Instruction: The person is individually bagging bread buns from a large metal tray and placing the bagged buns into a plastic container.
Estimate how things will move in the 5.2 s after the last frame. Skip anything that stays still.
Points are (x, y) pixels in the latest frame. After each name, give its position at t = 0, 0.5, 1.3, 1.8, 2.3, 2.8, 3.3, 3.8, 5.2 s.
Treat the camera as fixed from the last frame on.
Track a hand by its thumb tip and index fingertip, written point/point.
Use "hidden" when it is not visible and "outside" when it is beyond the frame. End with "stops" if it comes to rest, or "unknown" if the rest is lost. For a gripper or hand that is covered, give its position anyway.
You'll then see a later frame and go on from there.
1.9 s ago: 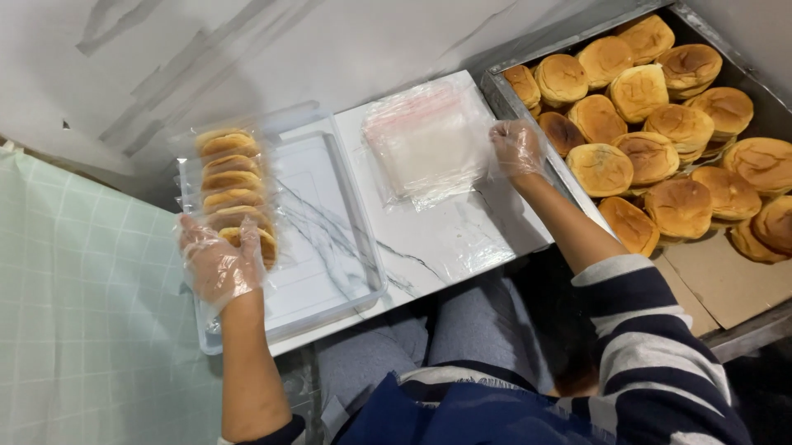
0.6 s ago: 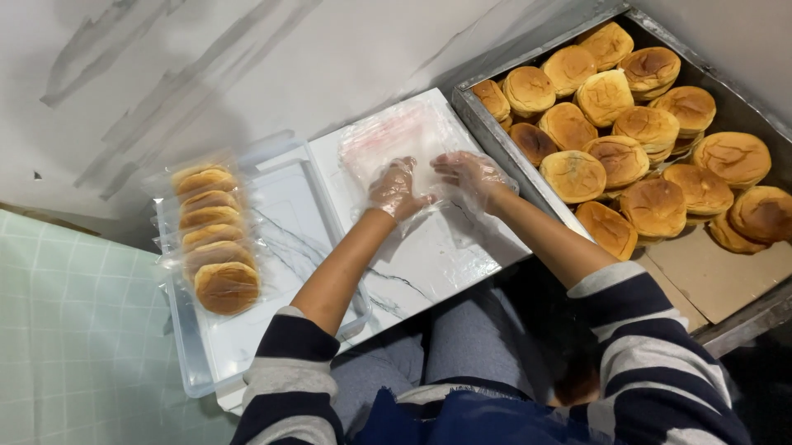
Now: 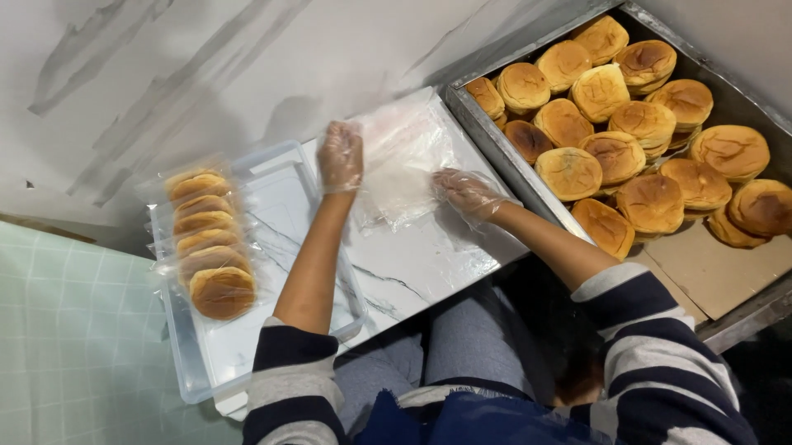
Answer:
clear plastic bag: (390, 161) (422, 156) (435, 144) (438, 157) (428, 183) (437, 180) (435, 181) stops
left hand: (354, 136)/(353, 134) (366, 143)/(371, 142) (425, 130)/(422, 87) (440, 154)/(431, 148) (450, 182)/(437, 175) (470, 171)/(446, 163) (446, 173)/(443, 178) (426, 166)/(424, 153) (432, 169)/(444, 155)
right hand: (446, 192)/(432, 186) (467, 144)/(462, 135) (474, 141)/(464, 137) (477, 132)/(473, 132) (474, 149)/(476, 168) (466, 157)/(466, 158) (456, 171)/(467, 147) (453, 181)/(461, 158) (743, 215)/(760, 205)

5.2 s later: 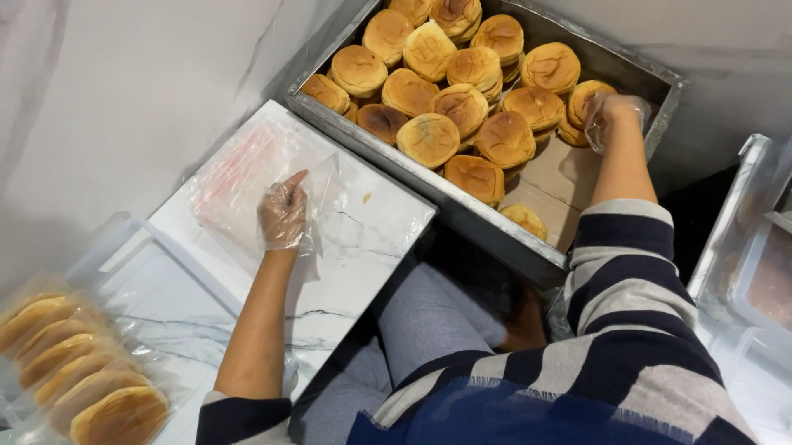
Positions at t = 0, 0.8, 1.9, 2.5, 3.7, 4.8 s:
clear plastic bag: (301, 198) (295, 195) (323, 198) (298, 193) (295, 217) (279, 228)
dark-topped bread bun: (593, 104) (606, 80) (346, 178) (309, 183) (302, 205) (284, 213)
left hand: (298, 192)/(303, 173) (290, 192)/(297, 170) (322, 184)/(321, 165) (344, 187)/(340, 171) (301, 190)/(289, 192) (336, 211)/(328, 213)
right hand: (582, 120)/(591, 106) (629, 64)/(619, 80) (351, 164)/(360, 163) (334, 187)/(334, 176) (320, 198)/(328, 194) (316, 210)/(315, 208)

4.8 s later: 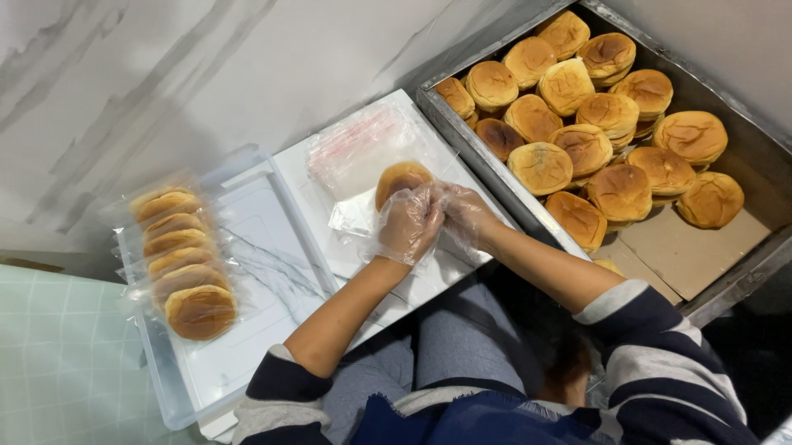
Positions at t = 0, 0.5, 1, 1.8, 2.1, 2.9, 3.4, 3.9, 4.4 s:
clear plastic bag: (386, 203) (393, 192) (399, 204) (399, 179) (409, 184) (407, 179) (390, 178) (392, 178) (392, 187)
dark-topped bread bun: (405, 190) (405, 185) (404, 196) (393, 172) (409, 192) (404, 188) (385, 188) (388, 190) (390, 196)
left hand: (440, 205)/(432, 205) (348, 151)/(330, 137) (373, 168)/(391, 163) (383, 166)/(369, 151) (353, 171)/(366, 164) (370, 170)/(368, 165) (348, 166)/(347, 163) (352, 168)/(353, 168) (357, 173)/(360, 176)
right hand: (426, 198)/(424, 196) (426, 191)/(432, 193) (426, 198)/(429, 184) (447, 172)/(442, 165) (463, 157)/(465, 161) (464, 157)/(472, 153) (438, 173)/(442, 157) (472, 149)/(485, 134) (439, 176)/(435, 170)

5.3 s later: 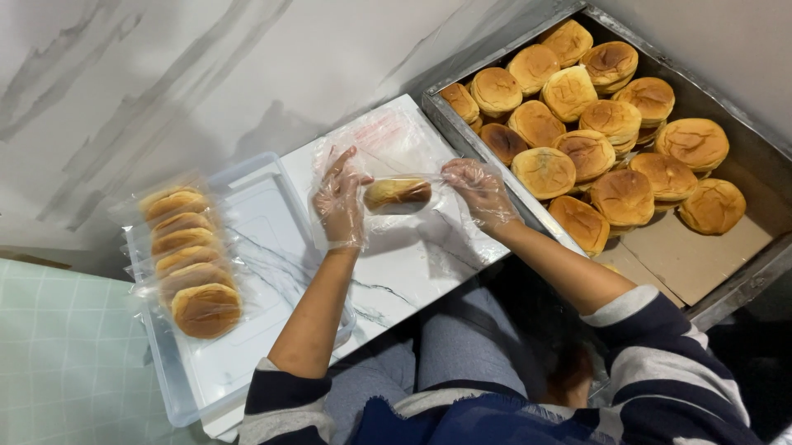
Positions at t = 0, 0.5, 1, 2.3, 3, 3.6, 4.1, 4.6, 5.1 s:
clear plastic bag: (398, 192) (415, 198) (426, 203) (398, 225) (214, 318) (205, 328) (203, 324) (200, 324) (206, 318)
dark-topped bread bun: (397, 195) (420, 201) (426, 206) (399, 226) (216, 318) (207, 329) (203, 324) (200, 324) (207, 318)
left hand: (363, 174)/(358, 158) (344, 165)/(352, 167) (396, 170)/(404, 173) (356, 202)/(359, 206) (162, 308)/(153, 321) (167, 324)/(131, 320) (231, 343)/(159, 343) (219, 348)/(150, 358) (239, 322)/(180, 323)
right hand: (439, 166)/(437, 167) (458, 158)/(456, 169) (467, 154)/(459, 168) (422, 186)/(420, 191) (247, 287)/(248, 291) (237, 304)/(239, 305) (230, 272)/(242, 266) (215, 270)/(216, 268) (396, 148)/(382, 160)

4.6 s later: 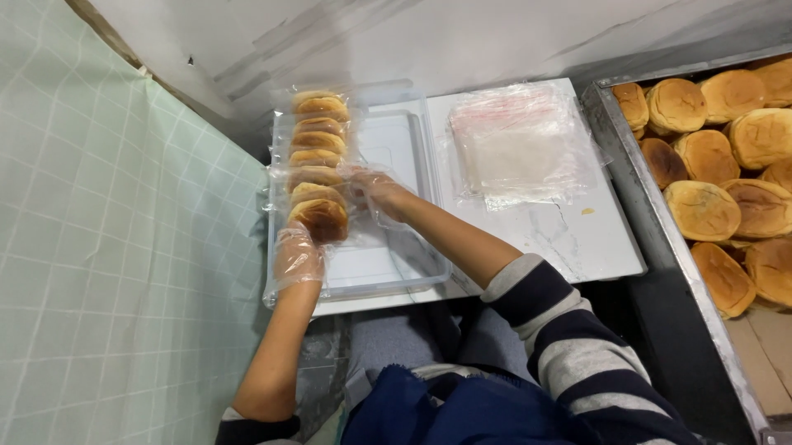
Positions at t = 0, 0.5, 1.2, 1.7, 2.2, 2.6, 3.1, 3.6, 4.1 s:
clear plastic bag: hidden hidden (529, 145) (529, 145) (529, 145) (520, 140) (603, 101) (668, 159) (618, 166)
left hand: (325, 248)/(270, 232) (348, 234)/(302, 213) (499, 179)/(481, 166) (494, 190)/(483, 183) (496, 188)/(489, 189) (493, 187)/(489, 187) (487, 166)/(481, 165) (628, 163)/(619, 153) (608, 174)/(610, 167)
right hand: (348, 179)/(345, 178) (579, 126)/(552, 133) (602, 170)/(599, 166) (596, 165)/(603, 161) (589, 124)/(597, 131) (556, 129)/(582, 108) (654, 130)/(656, 120) (688, 194)/(700, 194) (667, 173)/(704, 162)

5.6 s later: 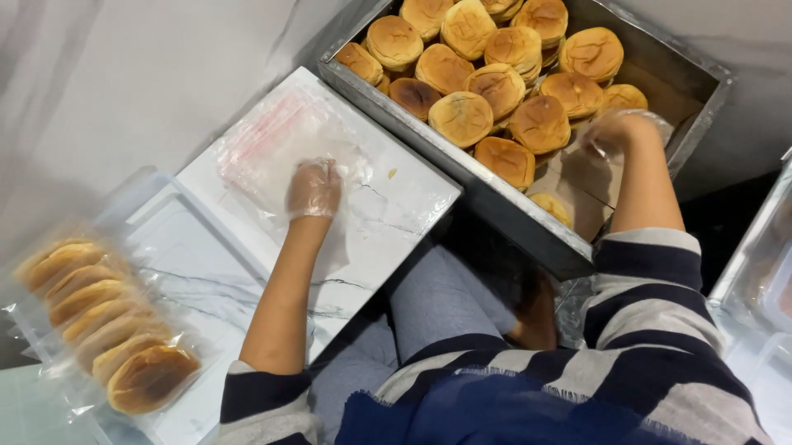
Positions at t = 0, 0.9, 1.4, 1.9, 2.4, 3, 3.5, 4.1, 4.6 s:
clear plastic bag: (324, 173) (328, 169) (329, 161) (329, 167) (341, 165) (325, 175) (320, 174) (326, 159) (332, 171)
golden bread bun: (549, 210) (568, 210) (609, 148) (437, 144) (368, 166) (348, 162) (334, 161) (334, 150) (331, 153)
left hand: (329, 168)/(334, 181) (328, 159)/(328, 151) (317, 155)/(320, 139) (325, 160)/(332, 146) (327, 158)/(329, 142) (349, 159)/(342, 140) (373, 167)/(360, 166) (273, 137)/(266, 129) (291, 146)/(294, 140)
right hand: (597, 144)/(598, 152) (551, 199)/(547, 190) (603, 141)/(598, 117) (442, 121)/(439, 107) (373, 146)/(375, 148) (365, 155)/(367, 154) (354, 165)/(359, 157) (356, 165)/(353, 147) (364, 168)/(361, 149)

